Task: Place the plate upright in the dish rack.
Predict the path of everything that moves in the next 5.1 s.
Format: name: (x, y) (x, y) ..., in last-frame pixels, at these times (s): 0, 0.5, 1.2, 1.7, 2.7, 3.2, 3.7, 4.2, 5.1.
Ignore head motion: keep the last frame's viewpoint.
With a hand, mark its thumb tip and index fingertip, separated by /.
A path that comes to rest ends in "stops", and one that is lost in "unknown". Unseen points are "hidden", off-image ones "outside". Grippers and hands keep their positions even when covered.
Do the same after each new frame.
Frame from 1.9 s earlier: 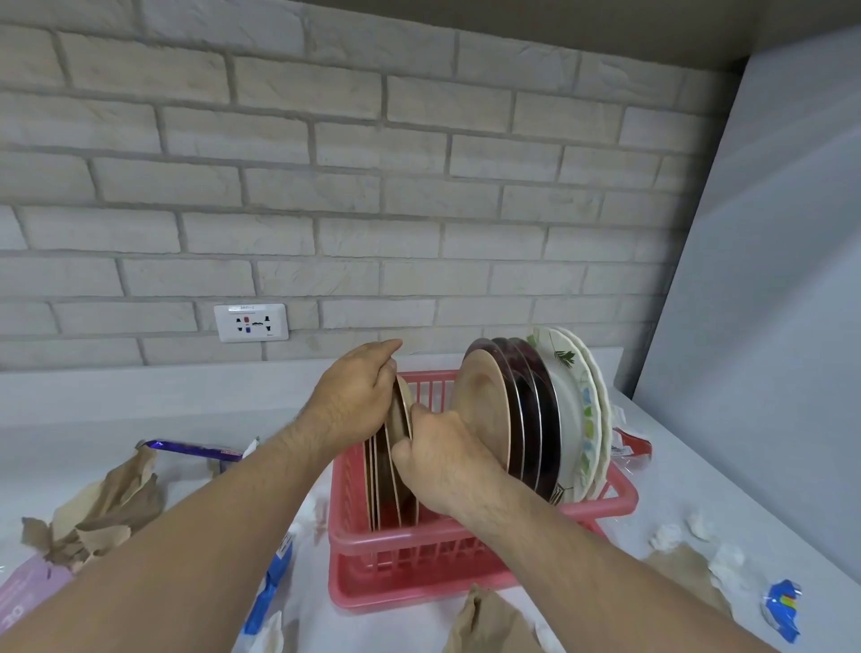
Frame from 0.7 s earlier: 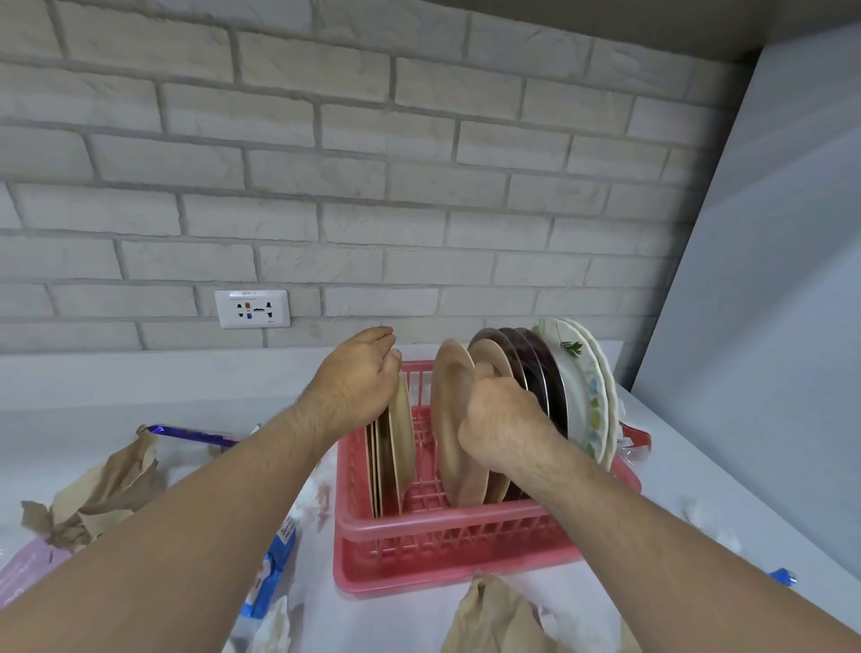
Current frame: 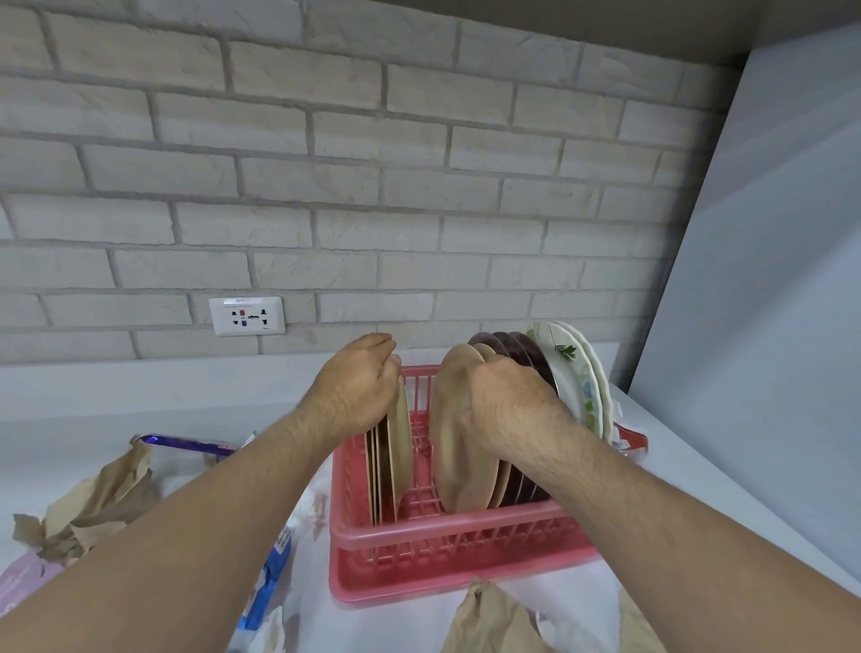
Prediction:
tan plate: (456, 431) (480, 396) stops
tan plate: (401, 447) (407, 447) (412, 431) (442, 395) (441, 437) (444, 380) stops
tan plate: (385, 469) (389, 465) (389, 459) (387, 455) (393, 453) (395, 453) (398, 451) (399, 426) (409, 434)
tan plate: (375, 474) (378, 471) (377, 472) (376, 473) (380, 473) (383, 466) (386, 457) (385, 459) (379, 446)
left hand: (391, 352)/(392, 335) (393, 343)/(399, 322) (387, 349)/(396, 324) (384, 352)/(394, 326) (391, 348)/(399, 357) (386, 356)/(397, 333) (386, 355)/(388, 331) (381, 354)/(387, 334) (370, 346)/(368, 332)
right hand: (484, 406)/(473, 378) (393, 411)/(408, 424) (418, 425)/(424, 425) (466, 362)/(471, 358) (456, 404)/(453, 357) (389, 413)/(395, 426) (408, 409)/(406, 428) (419, 430)/(420, 441) (436, 417)/(434, 408)

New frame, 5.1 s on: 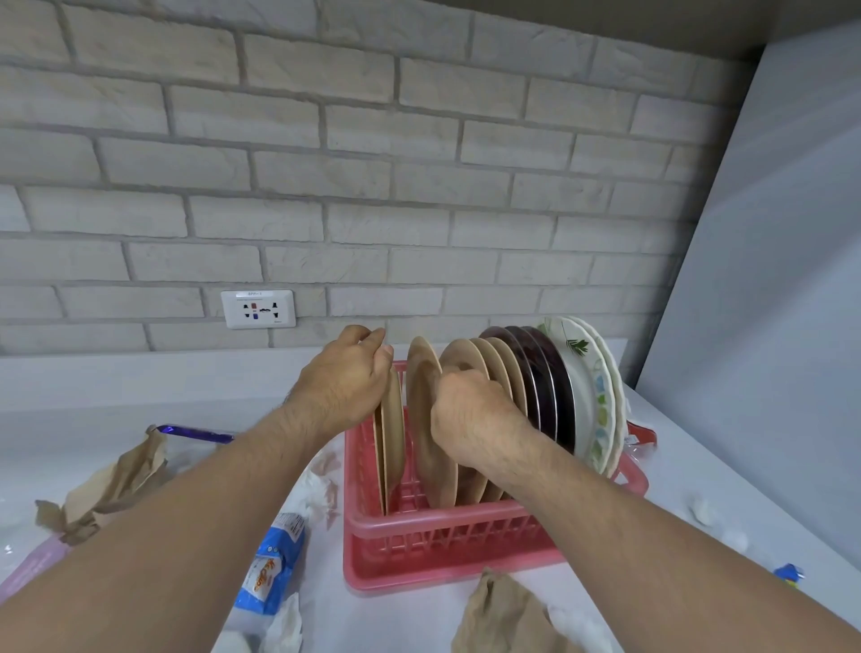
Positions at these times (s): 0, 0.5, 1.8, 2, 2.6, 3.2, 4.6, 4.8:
tan plate: (428, 424) (433, 424) (457, 454) stops
tan plate: (393, 438) (396, 436) (401, 419) (408, 416) (415, 423) (420, 428) (431, 440) (432, 442)
tan plate: (379, 455) (384, 455) (384, 438) (382, 440) (373, 415) (381, 412) (398, 444) (402, 445)
left hand: (385, 338)/(382, 325) (390, 337)/(387, 324) (370, 349)/(374, 324) (369, 354)/(371, 330) (362, 319)/(368, 291) (366, 317)/(374, 289) (405, 343)/(403, 326) (419, 347)/(421, 332)
right hand: (450, 408)/(447, 400) (456, 408)/(461, 400) (411, 411)/(422, 428) (425, 378)/(426, 387) (426, 386)/(432, 392) (443, 388)/(447, 393) (439, 380)/(436, 369) (439, 383)/(436, 361)

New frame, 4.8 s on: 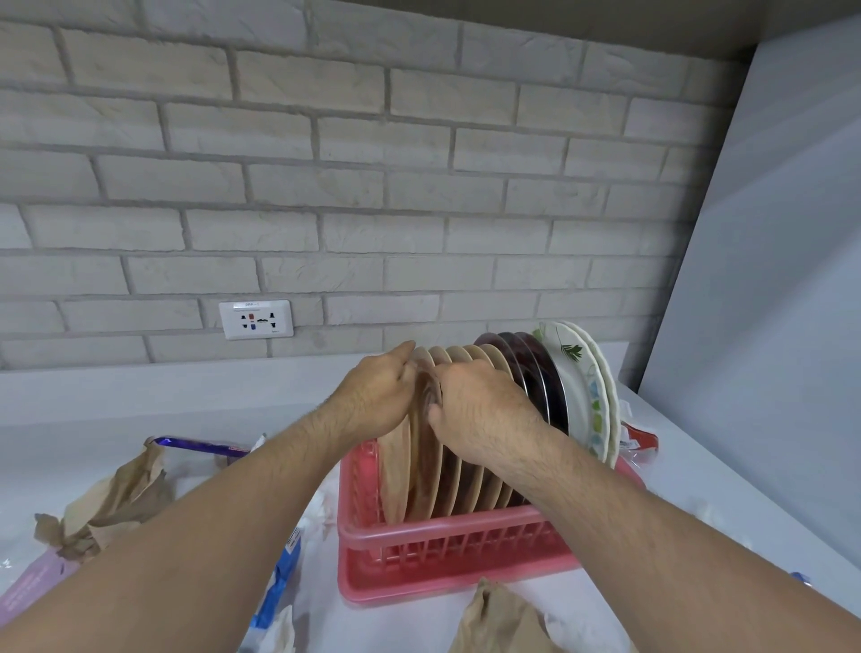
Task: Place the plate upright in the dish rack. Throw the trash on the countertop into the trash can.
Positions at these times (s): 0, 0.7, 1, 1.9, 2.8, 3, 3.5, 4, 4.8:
tan plate: (425, 451) (426, 452) (426, 453) (414, 433) stops
tan plate: (394, 455) (393, 460) (396, 457) (411, 443) stops
crumpled white tissue: hidden hidden hidden hidden (636, 407) (636, 407) (636, 407) (627, 431) (642, 372)
crumpled white tissue: hidden hidden hidden hidden (649, 421) (649, 421) (649, 421) (630, 425) (698, 400)
left hand: (410, 356)/(414, 340) (409, 358)/(407, 338) (412, 352)/(416, 340) (520, 341)/(508, 347) (699, 404)/(682, 403) (667, 408)/(650, 409) (642, 425)/(625, 415) (632, 443)/(619, 441) (658, 382)/(657, 376)
right hand: (430, 392)/(428, 369) (428, 393)/(425, 361) (434, 401)/(440, 382) (545, 396)/(540, 394) (757, 439)/(740, 429) (714, 430)/(701, 424) (657, 420)/(649, 410) (640, 434)/(620, 418) (712, 405)/(689, 406)

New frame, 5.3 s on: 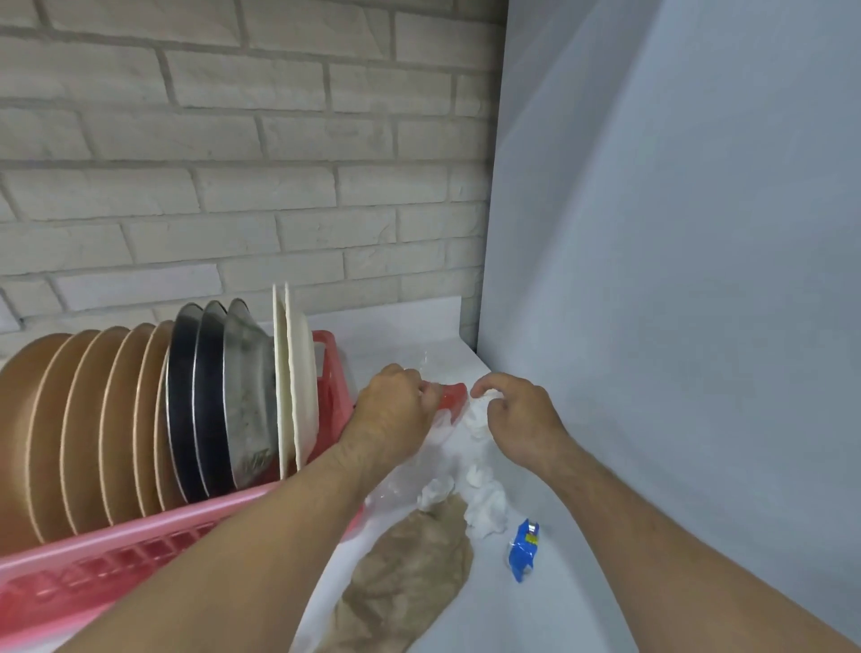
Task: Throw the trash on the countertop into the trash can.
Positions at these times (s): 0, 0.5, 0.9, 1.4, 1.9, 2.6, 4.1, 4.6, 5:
red and clear plastic wrapper: (448, 407) (448, 407) (448, 407) (448, 407) (448, 407) (448, 407) (448, 407) (448, 407) (414, 411)
crumpled white tissue: (488, 400) (445, 557) outside outside outside outside stops
left hand: (429, 381)/(418, 409) (390, 478)/(362, 529) outside outside outside outside outside (450, 453)/(454, 409) (420, 449)/(414, 399)
right hand: (507, 402)/(474, 401) (493, 516)/(458, 519) outside outside outside outside outside (519, 487)/(515, 470) (500, 470)/(495, 454)

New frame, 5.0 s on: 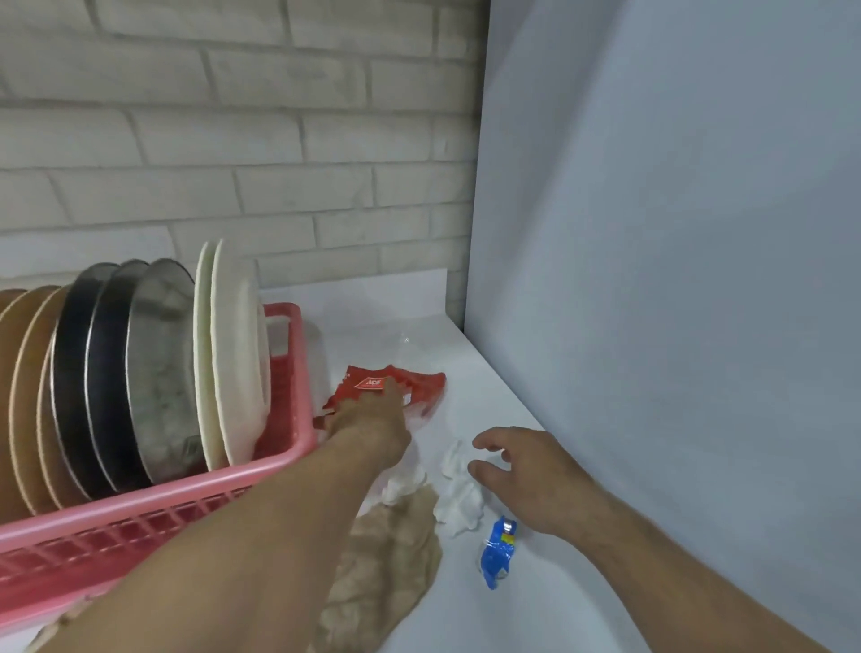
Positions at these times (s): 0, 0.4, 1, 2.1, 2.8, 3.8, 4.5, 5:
red and clear plastic wrapper: (387, 390) (387, 378) (425, 408) (373, 471) (349, 493) outside outside outside
crumpled white tissue: (455, 462) (455, 462) hidden (445, 438) (393, 482) hidden outside hidden
crumpled white tissue: (402, 483) (402, 483) (402, 483) (402, 483) (385, 492) hidden hidden hidden
left hand: (390, 432)/(386, 376) (398, 400)/(389, 382) (431, 359)/(422, 396) (364, 428)/(393, 416) (374, 481)/(362, 482) outside outside outside
right hand: (473, 457)/(470, 438) (479, 421)/(474, 402) (437, 389)/(412, 382) (445, 437)/(441, 430) (377, 489)/(389, 482) outside outside outside

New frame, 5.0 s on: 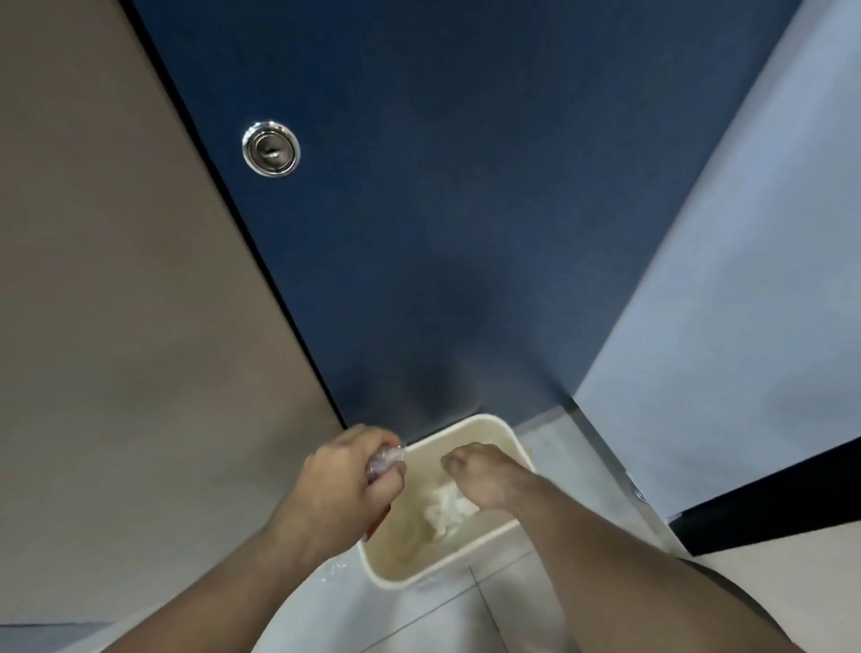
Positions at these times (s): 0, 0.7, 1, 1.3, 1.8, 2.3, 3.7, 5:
red and clear plastic wrapper: (383, 469) (470, 487) (443, 468) stops
small blue wrapper: outside outside outside outside outside outside outside (561, 379)
left hand: (401, 462)/(401, 456) (485, 499)/(455, 452) (441, 397)/(427, 389) unknown
right hand: (445, 453)/(451, 470) (496, 395)/(496, 426) (496, 318)/(500, 355) outside unknown

